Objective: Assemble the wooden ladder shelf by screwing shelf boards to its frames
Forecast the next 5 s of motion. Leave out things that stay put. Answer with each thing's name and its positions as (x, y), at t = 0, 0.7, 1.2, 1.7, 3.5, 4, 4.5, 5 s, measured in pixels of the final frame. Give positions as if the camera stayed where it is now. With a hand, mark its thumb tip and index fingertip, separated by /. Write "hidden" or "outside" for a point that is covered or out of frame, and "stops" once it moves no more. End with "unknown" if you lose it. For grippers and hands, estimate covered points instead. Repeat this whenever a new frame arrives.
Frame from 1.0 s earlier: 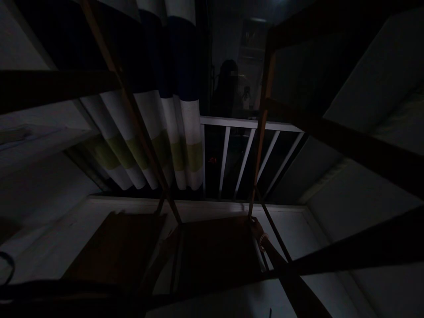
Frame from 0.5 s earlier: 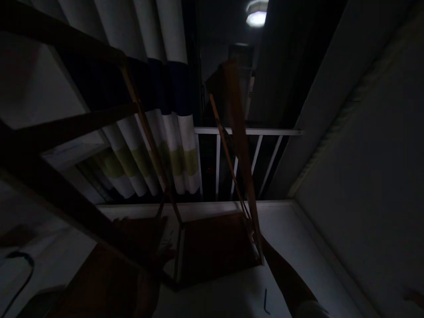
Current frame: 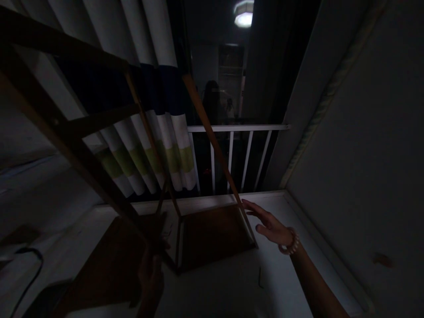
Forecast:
wooden ladder shelf frame with board: (205, 221) (201, 229) (206, 217) (201, 219) (178, 178) (197, 178) (216, 172) (220, 176)
left hand: (161, 248)/(162, 244) (164, 220)/(164, 232) (172, 199)/(170, 210) unknown
right hand: (253, 225)/(242, 200) (232, 195)/(239, 207) (250, 187)/(255, 201) (257, 206)/(261, 223) (159, 198)/(166, 207) (145, 212)/(156, 210) (230, 232)/(248, 212) (234, 256)/(236, 250)

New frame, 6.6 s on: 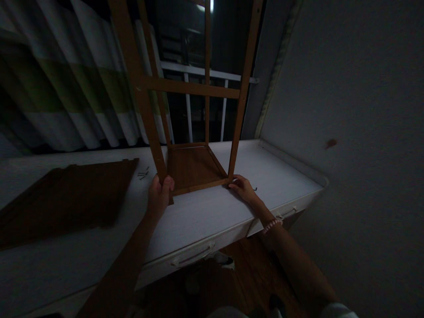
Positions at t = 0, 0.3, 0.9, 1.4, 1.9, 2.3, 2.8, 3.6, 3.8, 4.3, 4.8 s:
black hex key: (255, 189) (255, 189) (255, 189) (249, 187) (233, 187) (234, 187) (232, 188) stops
right hand: (228, 186)/(229, 180) (228, 186)/(229, 182) (229, 189)/(229, 177) (254, 190)/(252, 189) (236, 191)/(236, 187) (239, 195)/(237, 192) (235, 195)/(234, 192) (226, 193)/(228, 189) (233, 194)/(230, 193) (231, 190)/(230, 189) (229, 184)/(229, 189)

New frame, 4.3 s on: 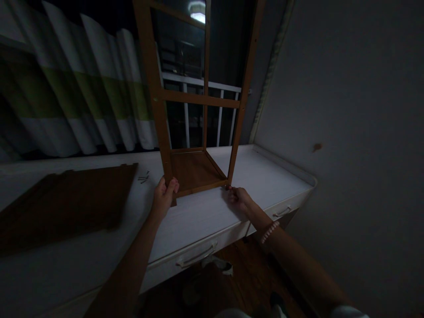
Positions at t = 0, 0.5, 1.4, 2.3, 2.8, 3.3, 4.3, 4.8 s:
right hand: (231, 191)/(230, 190) (229, 185)/(229, 189) (229, 188)/(228, 190) (227, 188)/(229, 189) (232, 195)/(231, 185) (235, 194)/(231, 190) (234, 192)/(232, 197) (234, 192)/(233, 198)

